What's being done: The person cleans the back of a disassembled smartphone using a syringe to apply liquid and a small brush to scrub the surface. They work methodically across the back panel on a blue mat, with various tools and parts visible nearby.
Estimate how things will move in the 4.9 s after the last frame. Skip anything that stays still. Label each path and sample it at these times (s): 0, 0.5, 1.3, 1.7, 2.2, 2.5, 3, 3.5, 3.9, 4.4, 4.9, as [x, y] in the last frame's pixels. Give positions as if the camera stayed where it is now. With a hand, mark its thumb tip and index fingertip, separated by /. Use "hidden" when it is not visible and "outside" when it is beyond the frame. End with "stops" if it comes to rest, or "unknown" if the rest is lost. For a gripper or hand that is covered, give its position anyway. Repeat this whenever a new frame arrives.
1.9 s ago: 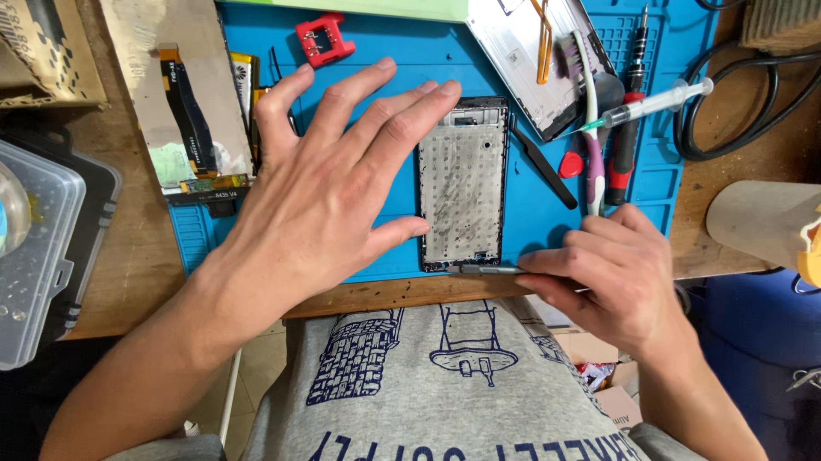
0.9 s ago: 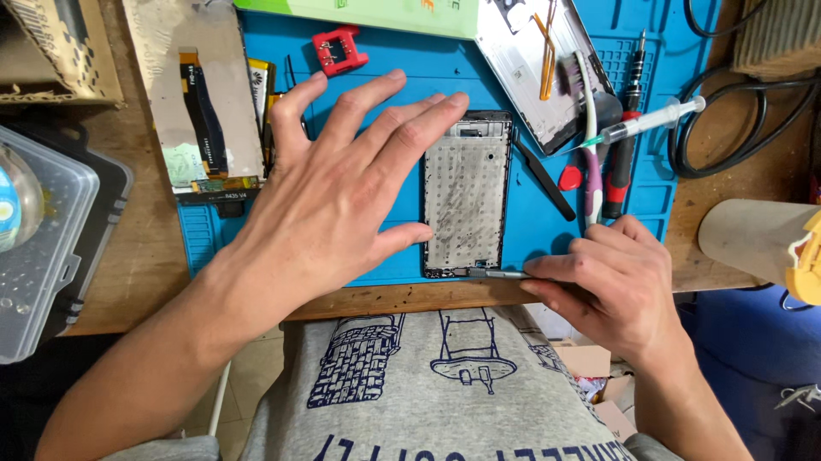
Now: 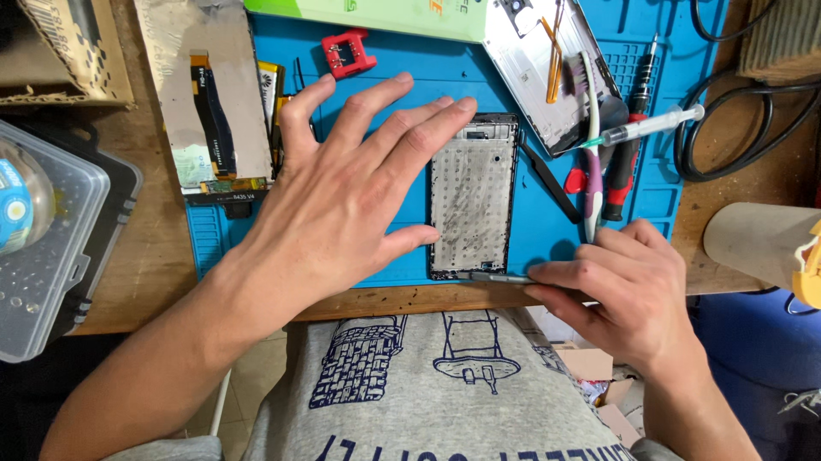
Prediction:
metal precision knife: [516, 279] [509, 282] [536, 277] [537, 279] [532, 277] [537, 278] [526, 278] [547, 276] [586, 290] [564, 276] [549, 275]
left hand: [434, 244]/[464, 105] [432, 245]/[464, 107] [434, 247]/[464, 104] [434, 246]/[465, 108] [436, 247]/[468, 105] [433, 246]/[468, 105] [434, 248]/[468, 104] [435, 246]/[468, 103] [433, 247]/[466, 103] [433, 299]/[492, 143] [435, 292]/[490, 136]
right hand: [527, 280]/[539, 273] [521, 284]/[533, 277] [552, 275]/[562, 270] [554, 279]/[562, 270] [543, 278]/[555, 268] [553, 278]/[562, 268] [538, 281]/[546, 271] [561, 277]/[572, 268] [592, 295]/[606, 282] [584, 281]/[594, 274] [562, 277]/[579, 270]

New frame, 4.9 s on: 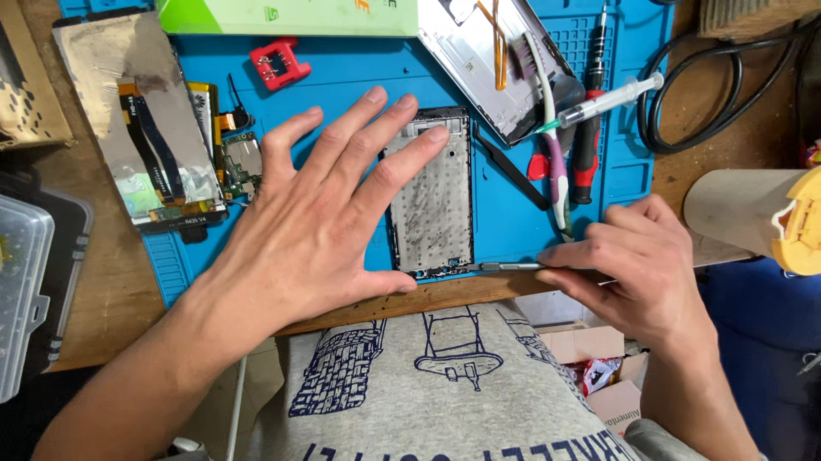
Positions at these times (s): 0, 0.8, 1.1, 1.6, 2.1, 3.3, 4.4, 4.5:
right hand: [535, 267]/[551, 259] [546, 268]/[560, 260] [551, 272]/[562, 263] [541, 279]/[554, 266] [533, 278]/[549, 267] [546, 273]/[559, 262] [548, 273]/[560, 264] [555, 273]/[566, 264]

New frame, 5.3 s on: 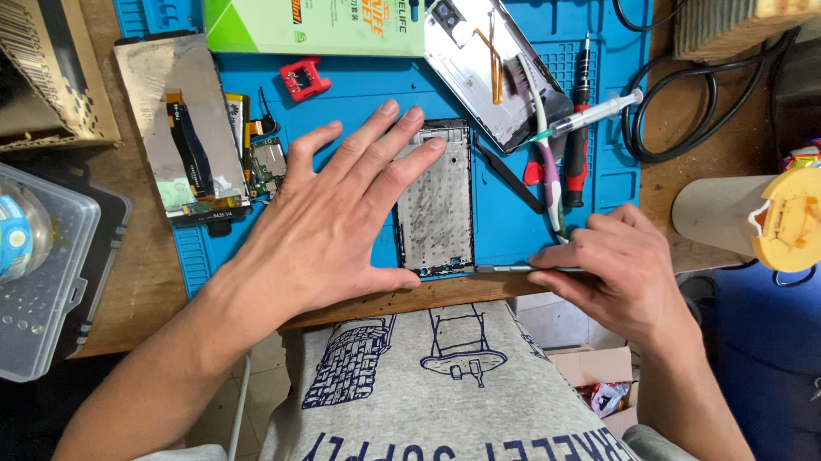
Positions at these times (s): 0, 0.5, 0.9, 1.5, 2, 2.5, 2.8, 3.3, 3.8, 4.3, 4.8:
metal precision knife: [517, 269] [518, 267] [523, 266] [527, 266] [516, 266] [524, 262] [520, 265] [519, 264] [531, 263] stops
right hand: [528, 276]/[538, 264] [529, 275]/[542, 263] [538, 271]/[550, 261] [540, 270]/[552, 261] [527, 271]/[538, 259] [536, 268]/[551, 259] [531, 270]/[545, 260] [532, 268]/[541, 257] [547, 269]/[558, 258] [548, 271]/[559, 261] [553, 266]/[556, 255]

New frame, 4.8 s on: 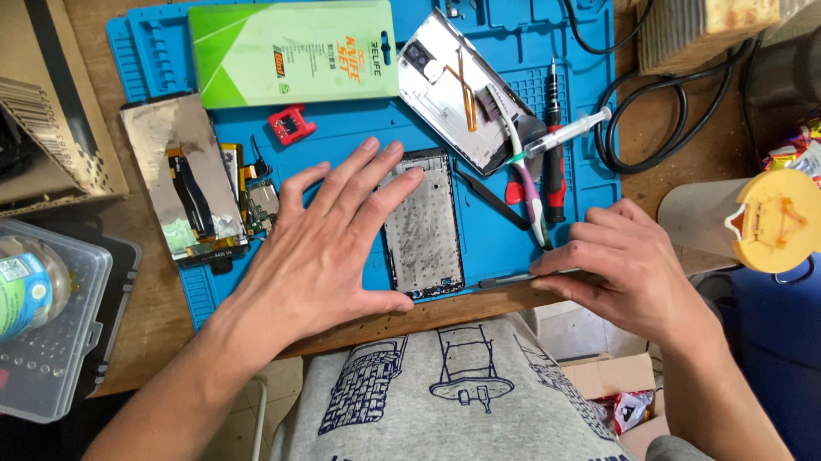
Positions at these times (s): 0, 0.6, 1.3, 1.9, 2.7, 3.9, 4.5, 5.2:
metal precision knife: [518, 278] [514, 282] [510, 283] [508, 283] [511, 284] [519, 282] [495, 287] [499, 286]
right hand: [537, 281]/[540, 270] [527, 287]/[540, 274] [522, 290]/[533, 274] [519, 286]/[531, 274] [524, 287]/[538, 276] [534, 286]/[542, 276] [506, 294]/[518, 280] [510, 293]/[520, 281]

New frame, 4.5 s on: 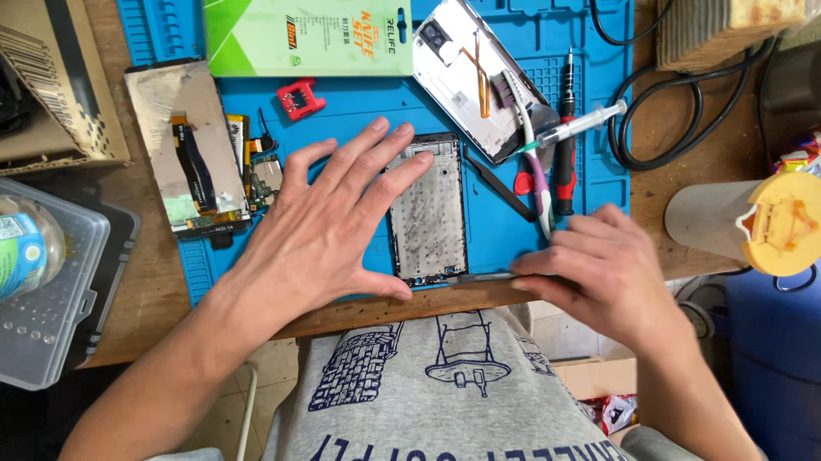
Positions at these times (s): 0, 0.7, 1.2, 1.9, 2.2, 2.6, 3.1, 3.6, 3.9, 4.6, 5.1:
metal precision knife: [499, 275] [503, 275] [521, 273] [493, 278] [498, 276] [494, 274] [472, 278] [473, 278] [469, 278] [466, 283] [475, 280]
left hand: [408, 299]/[424, 155] [406, 300]/[423, 156] [406, 301]/[426, 156] [409, 300]/[425, 150] [407, 301]/[425, 150] [407, 304]/[424, 154] [396, 271]/[416, 149] stops
right hand: [510, 283]/[523, 269] [513, 282]/[525, 271] [534, 275]/[544, 268] [502, 283]/[514, 273] [507, 281]/[518, 271] [507, 277]/[519, 266] [484, 282]/[492, 271] [487, 280]/[495, 265] [484, 284]/[489, 268] [478, 287]/[487, 274] [488, 282]/[495, 270]

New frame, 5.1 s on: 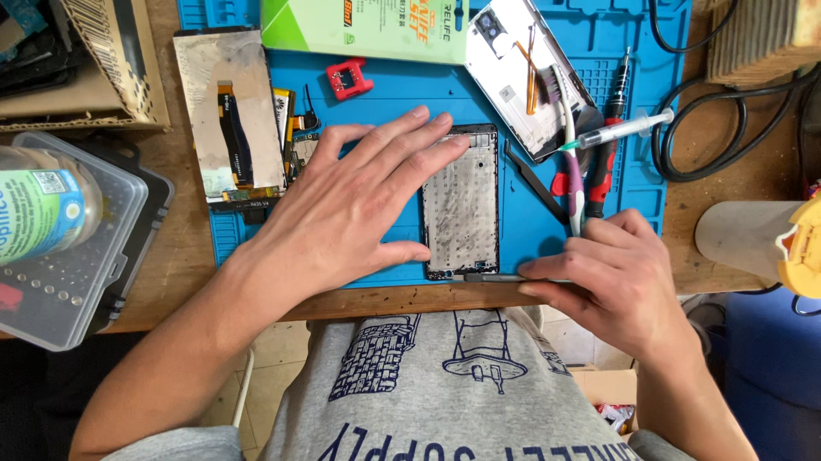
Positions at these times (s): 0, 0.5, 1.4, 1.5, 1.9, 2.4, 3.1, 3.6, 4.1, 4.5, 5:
right hand: [520, 281]/[528, 269] [520, 286]/[528, 274] [506, 285]/[516, 276] [501, 288]/[513, 278] [518, 292]/[531, 277] [507, 286]/[515, 276] [517, 282]/[524, 271] [516, 283]/[523, 270] [508, 282]/[516, 270] [520, 281]/[530, 271] [517, 280]/[527, 267]

